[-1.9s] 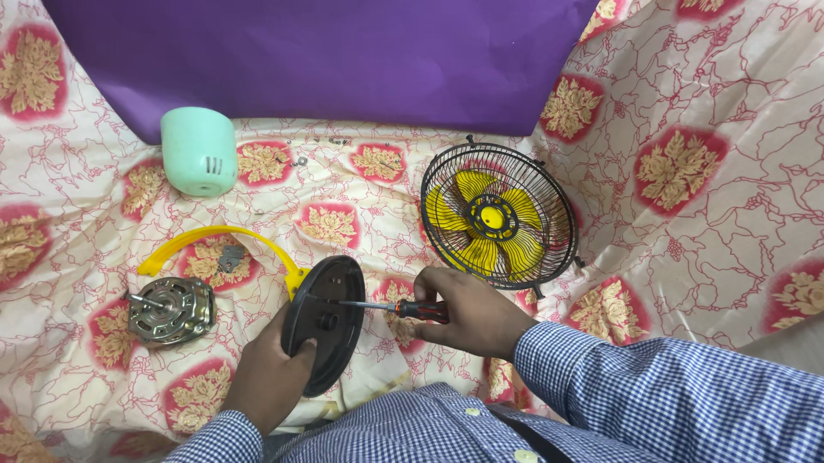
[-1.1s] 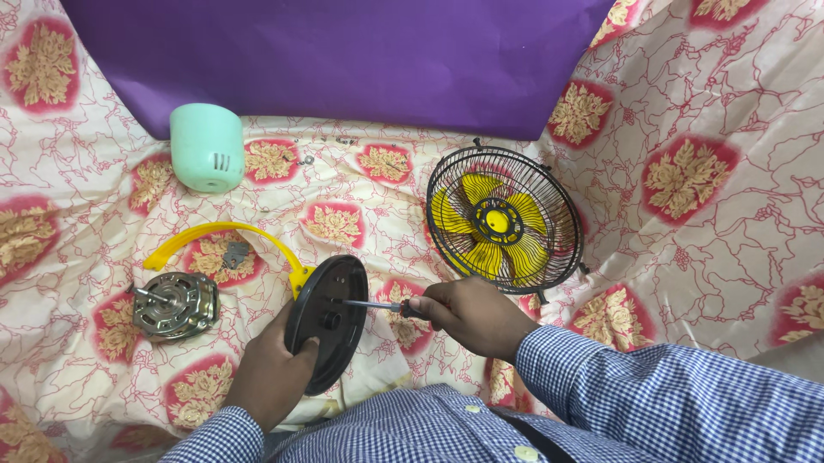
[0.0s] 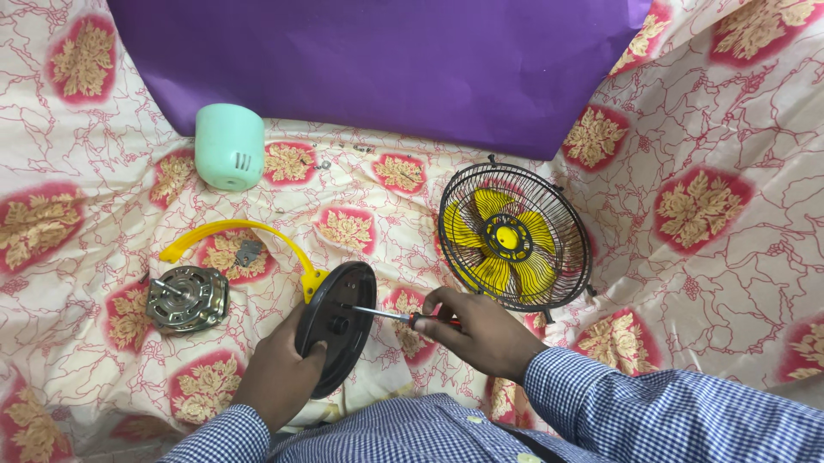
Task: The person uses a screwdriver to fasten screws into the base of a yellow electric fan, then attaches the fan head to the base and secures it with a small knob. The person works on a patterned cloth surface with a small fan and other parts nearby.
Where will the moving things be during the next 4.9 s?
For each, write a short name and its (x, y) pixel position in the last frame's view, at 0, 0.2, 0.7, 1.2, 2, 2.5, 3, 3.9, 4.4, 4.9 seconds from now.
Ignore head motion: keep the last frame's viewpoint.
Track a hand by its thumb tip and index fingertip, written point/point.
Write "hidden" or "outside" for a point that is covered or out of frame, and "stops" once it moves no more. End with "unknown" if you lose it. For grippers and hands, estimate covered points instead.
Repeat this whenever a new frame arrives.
right hand: (421, 334)/(435, 319) (420, 336)/(436, 317) (423, 336)/(433, 312) (416, 334)/(423, 311) (414, 335)/(426, 332) (412, 339)/(420, 321) (412, 342)/(423, 322) (415, 337)/(423, 329) (415, 334)/(426, 340) (421, 335)/(428, 346)

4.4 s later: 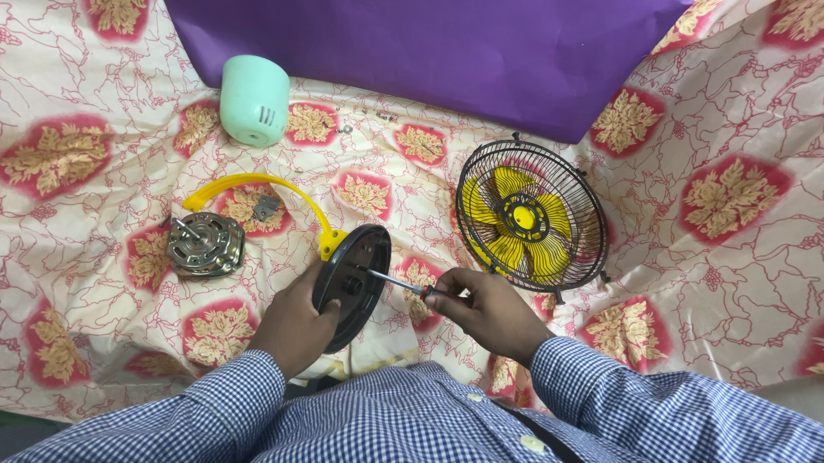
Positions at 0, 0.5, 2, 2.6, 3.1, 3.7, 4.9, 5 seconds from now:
black fan base with yellow curved bracket: (346, 282) (350, 284) (395, 277) (389, 291) (393, 277) (373, 262) (378, 242) (383, 245)
screwdriver with red and black handle: (420, 289) (422, 295) (454, 241) (453, 259) (477, 269) (485, 275) (492, 289) (491, 285)
left hand: (335, 304)/(326, 255) (336, 308)/(326, 260) (388, 333)/(380, 254) (395, 282)/(378, 256) (422, 281)/(394, 248) (396, 269)/(362, 244) (408, 246)/(380, 233) (411, 241)/(378, 219)
right hand: (432, 300)/(442, 308) (437, 303)/(442, 315) (434, 269)/(443, 284) (439, 296)/(446, 307) (459, 295)/(461, 304) (470, 300)/(463, 295) (493, 309)/(480, 313) (492, 309)/(480, 304)

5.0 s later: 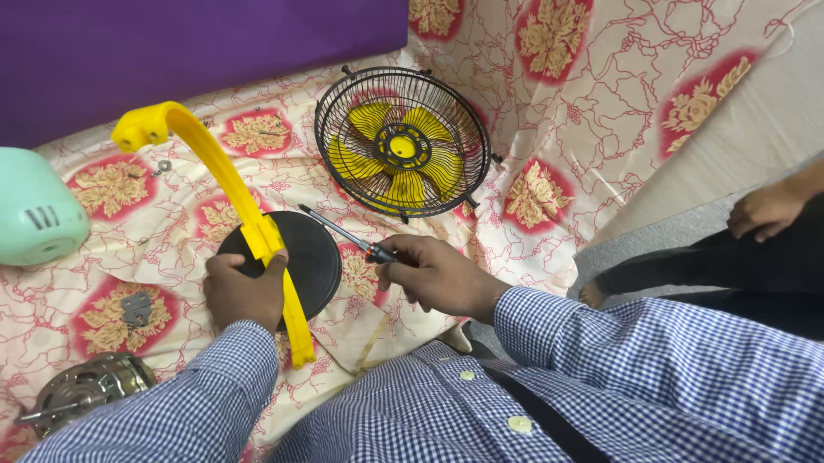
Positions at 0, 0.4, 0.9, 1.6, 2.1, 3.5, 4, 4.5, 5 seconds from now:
black fan base with yellow curved bracket: (278, 261) (112, 364) stops
screwdriver with red and black handle: (368, 248) (344, 237) (178, 289) (111, 375) (105, 342) (139, 407) (107, 402) outside outside
black rear fan grille with open hub: (402, 143) (402, 143) (402, 143) (347, 148) (352, 139) (332, 139) (333, 143) (330, 150) (347, 161)
left hand: (283, 251)/(233, 256) (337, 234)/(357, 245) (302, 238)/(307, 247) (250, 297)/(252, 310) (237, 284)/(221, 280) (208, 376)/(183, 390) (175, 386)/(141, 384) (213, 303)/(210, 267) (257, 312)/(214, 267)
right hand: (382, 270)/(373, 270) (353, 263)/(345, 238) (376, 227)/(380, 196) (401, 204)/(408, 202) (417, 182)/(431, 177) (396, 204)/(405, 196) (389, 215)/(387, 213) (382, 233)/(377, 229) (399, 240)/(397, 228)

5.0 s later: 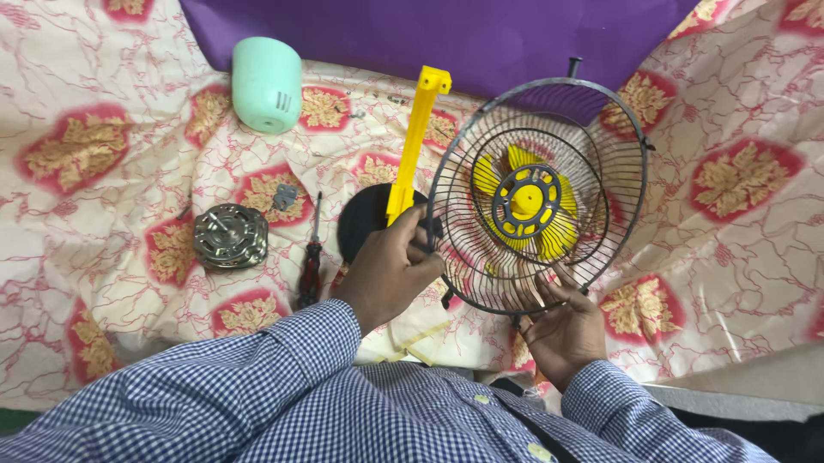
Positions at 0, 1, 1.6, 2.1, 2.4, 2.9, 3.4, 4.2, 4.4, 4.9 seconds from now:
black rear fan grille with open hub: (530, 199) (527, 217) (501, 233) (442, 207) (414, 195) (421, 198) (419, 197) (420, 200) (418, 200) (424, 201)
left hand: (439, 260)/(423, 209) (425, 233)/(413, 194) (390, 238)/(385, 216) (327, 225)/(324, 202) (295, 216)/(289, 187) (314, 217)/(304, 186) (314, 223)/(307, 195) (310, 161)/(315, 150) (376, 93)/(373, 67) (436, 95)/(444, 53)
right hand: (553, 284)/(551, 275) (576, 272)/(561, 266) (562, 274)/(553, 253) (527, 238)/(521, 228) (504, 230)/(497, 217) (509, 224)/(500, 211) (505, 221)/(494, 212) (508, 213)/(495, 202) stops

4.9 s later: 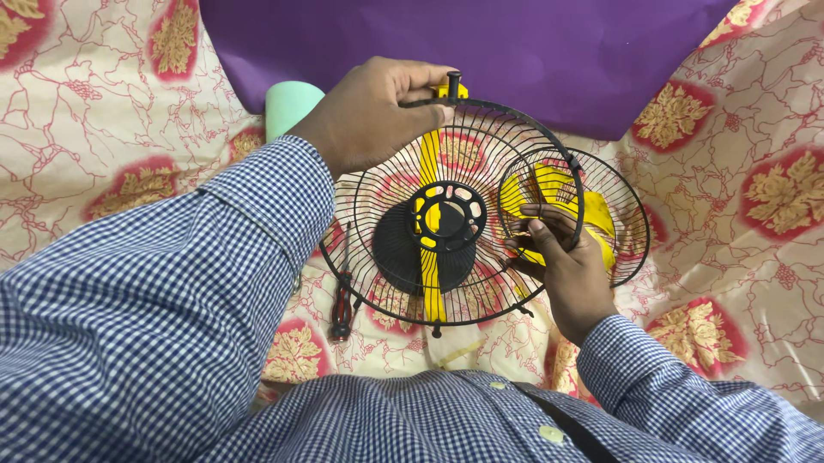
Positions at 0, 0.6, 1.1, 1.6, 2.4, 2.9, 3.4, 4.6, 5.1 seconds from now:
small yellow locking knob: hidden hidden hidden (517, 292) (504, 309) (461, 328) (444, 332) (450, 323) (459, 317)
left hand: (452, 114)/(459, 77) (466, 105)/(461, 90) (476, 108)/(473, 87) (461, 107)/(458, 89) (461, 106)/(457, 89) (468, 94)/(462, 102) (486, 93)/(478, 89) (477, 73)/(470, 76) (473, 72)/(468, 75)
right hand: (537, 226)/(524, 215) (545, 242)/(527, 241) (499, 328)/(506, 302) (528, 310)/(527, 293) (504, 316)/(503, 300) (471, 340)/(462, 328) (452, 339)/(445, 328) (459, 335)/(451, 321) (470, 329)/(462, 318)

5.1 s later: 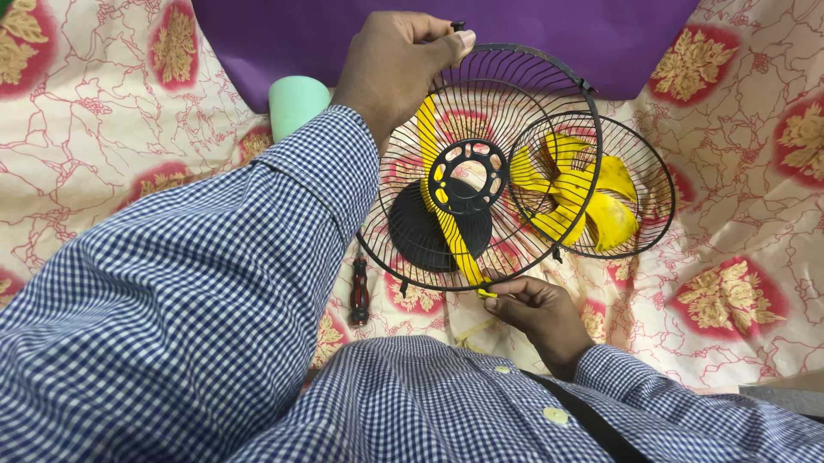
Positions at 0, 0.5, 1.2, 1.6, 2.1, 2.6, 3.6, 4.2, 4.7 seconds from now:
small yellow locking knob: (487, 293) (489, 292) (476, 294) (476, 291) (477, 289) (475, 284) (470, 293) (472, 290) (470, 286)
left hand: (468, 38)/(464, 43) (468, 38)/(463, 43) (469, 39)/(463, 43) (456, 33)/(450, 43) (461, 68)/(439, 49) (418, 195)/(394, 188) (477, 303)/(477, 286) stops
right hand: (499, 304)/(490, 294) (497, 297)/(503, 296) (489, 294)/(472, 283) (483, 295)/(471, 293) (484, 292)/(470, 295) (484, 291)/(469, 294) (483, 301)/(466, 305) (484, 300)/(466, 309) (486, 296)/(472, 291)

